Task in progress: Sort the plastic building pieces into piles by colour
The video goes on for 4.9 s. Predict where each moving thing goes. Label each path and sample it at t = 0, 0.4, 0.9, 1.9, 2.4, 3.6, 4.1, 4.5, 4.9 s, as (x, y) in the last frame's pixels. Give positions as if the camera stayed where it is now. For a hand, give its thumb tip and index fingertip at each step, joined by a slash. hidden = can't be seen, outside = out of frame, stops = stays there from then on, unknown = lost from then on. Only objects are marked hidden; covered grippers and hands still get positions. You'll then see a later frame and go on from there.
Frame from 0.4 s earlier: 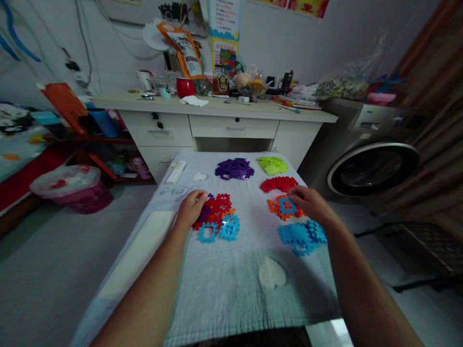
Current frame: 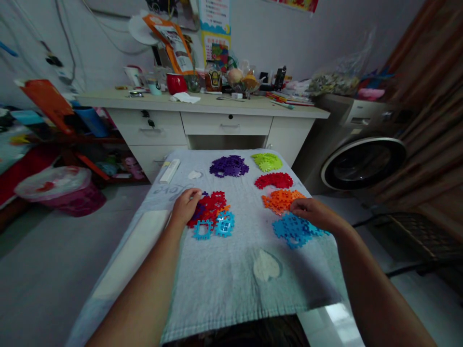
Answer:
blue square building piece: (224, 226) (224, 226) (224, 226) (226, 222) (228, 222) (307, 220) (309, 224) hidden hidden
right hand: (295, 213)/(295, 217) (298, 213)/(296, 218) (257, 231)/(253, 219) (228, 234)/(221, 213) (230, 232)/(223, 213) (308, 227)/(297, 210) (314, 231)/(301, 213) (263, 234)/(254, 216) (226, 234)/(222, 215)

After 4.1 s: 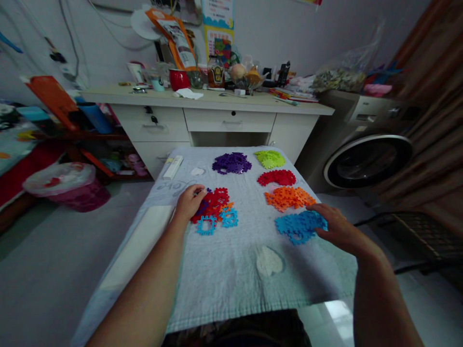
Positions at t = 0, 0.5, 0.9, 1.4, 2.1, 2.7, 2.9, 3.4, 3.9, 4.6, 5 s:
blue square frame building piece: (229, 219) (229, 219) (230, 220) (241, 212) (248, 213) (319, 216) (314, 218) hidden hidden hidden hidden
blue square frame building piece: hidden hidden hidden (228, 214) (228, 214) (228, 214) (228, 214) (228, 214) (228, 214) (234, 215) (240, 214)
right hand: (318, 227)/(304, 209) (266, 229)/(258, 212) (230, 229)/(225, 211) (243, 209)/(240, 209) (249, 220)/(244, 204) (327, 222)/(315, 203) (316, 226)/(305, 207) (285, 232)/(273, 219) (266, 227)/(257, 213) (237, 223)/(231, 206) (243, 222)/(234, 207)

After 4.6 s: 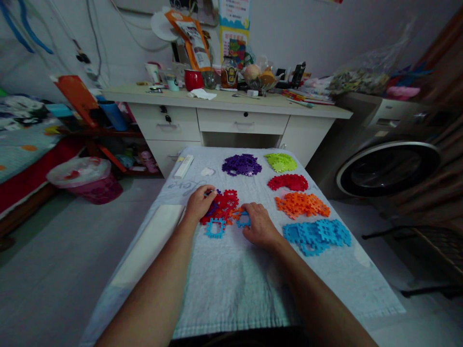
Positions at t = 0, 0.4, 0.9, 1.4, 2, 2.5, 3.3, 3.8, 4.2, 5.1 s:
blue square frame building piece: (244, 219) (250, 219) (279, 222) (288, 233) stops
orange plastic building piece: (236, 214) (236, 214) (236, 214) (236, 214) (234, 217) (239, 216) (295, 197) (312, 198) (312, 199) hidden
right hand: (247, 227)/(241, 210) (253, 227)/(244, 211) (282, 227)/(271, 213) (277, 237)/(269, 220) (236, 222)/(234, 211) (241, 223)/(239, 213) (295, 198)/(292, 188) (309, 198)/(310, 192) (311, 200)/(312, 195) (243, 217)/(237, 209)

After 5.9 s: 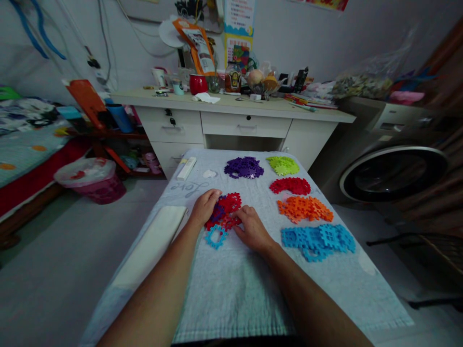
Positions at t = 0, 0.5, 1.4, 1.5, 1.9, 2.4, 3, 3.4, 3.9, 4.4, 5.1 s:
red plastic building piece: (231, 221) (250, 207) (299, 182) (298, 184) hidden hidden hidden hidden hidden hidden hidden
red plastic building piece: hidden (233, 201) (233, 201) (233, 201) (233, 201) (235, 202) (242, 201) (269, 185) (283, 183) hidden hidden
right hand: (235, 226)/(231, 220) (255, 211)/(253, 205) (300, 182)/(302, 182) (301, 182)/(302, 181) (275, 184)/(273, 182) (235, 211)/(236, 198) (247, 207)/(243, 194) (276, 188)/(268, 178) (286, 185)/(281, 179) (246, 205)/(242, 192) (248, 196)/(246, 194)

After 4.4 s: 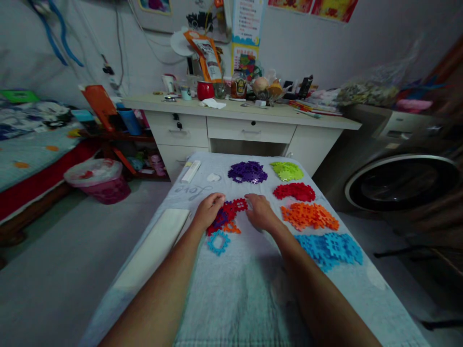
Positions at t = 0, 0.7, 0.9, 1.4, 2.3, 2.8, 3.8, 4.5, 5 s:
blue square frame building piece: (218, 243) (218, 243) (218, 243) (218, 243) (218, 243) (218, 243) (219, 244) (229, 226) (228, 225)
red plastic building piece: (241, 204) (246, 207) (246, 204) (253, 199) hidden hidden hidden hidden hidden
red plastic building piece: hidden hidden hidden hidden (234, 212) (238, 216) (252, 206) (257, 198) (306, 181)
red plastic building piece: hidden hidden hidden hidden hidden hidden (232, 219) (232, 205) (233, 204)
purple plastic building piece: (220, 219) (220, 219) (220, 219) (220, 219) (220, 219) (220, 219) hidden (227, 207) (227, 207)
left hand: (224, 198)/(226, 198) (225, 200)/(226, 199) (227, 203)/(227, 199) (230, 206)/(231, 200) (228, 200)/(230, 198) (224, 195)/(230, 194) (227, 240)/(238, 209) (235, 211)/(231, 195) (233, 207)/(230, 196)
right hand: (250, 210)/(245, 196) (251, 200)/(249, 198) (251, 206)/(252, 194) (255, 205)/(255, 192) (269, 198)/(266, 187) (241, 219)/(233, 208) (253, 208)/(256, 196) (259, 206)/(257, 191) (308, 188)/(305, 176)

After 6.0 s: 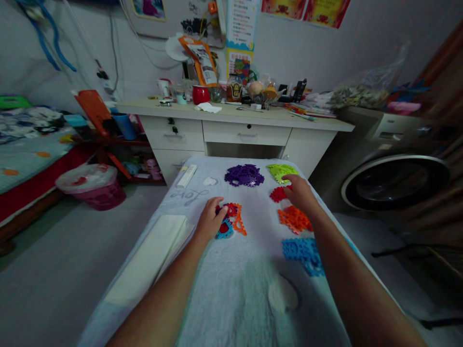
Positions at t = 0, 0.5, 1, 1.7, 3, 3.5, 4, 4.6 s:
red plastic building piece: (231, 209) (231, 210) (233, 210) (242, 208) (245, 211) (241, 212) (244, 208) (288, 188)
orange square frame building piece: (239, 226) (239, 226) (239, 226) (239, 226) (238, 212) (237, 214) (240, 212) (249, 213)
left hand: (225, 207)/(224, 200) (219, 207)/(221, 201) (226, 207)/(227, 203) (227, 212)/(229, 207) (223, 214)/(228, 211) (229, 214)/(229, 213) (216, 208)/(217, 196) (220, 209)/(219, 199)
right hand: (286, 189)/(280, 180) (237, 216)/(230, 204) (238, 212)/(234, 210) (247, 204)/(247, 198) (251, 207)/(248, 201) (246, 222)/(240, 203) (245, 214)/(243, 204) (291, 192)/(285, 182)

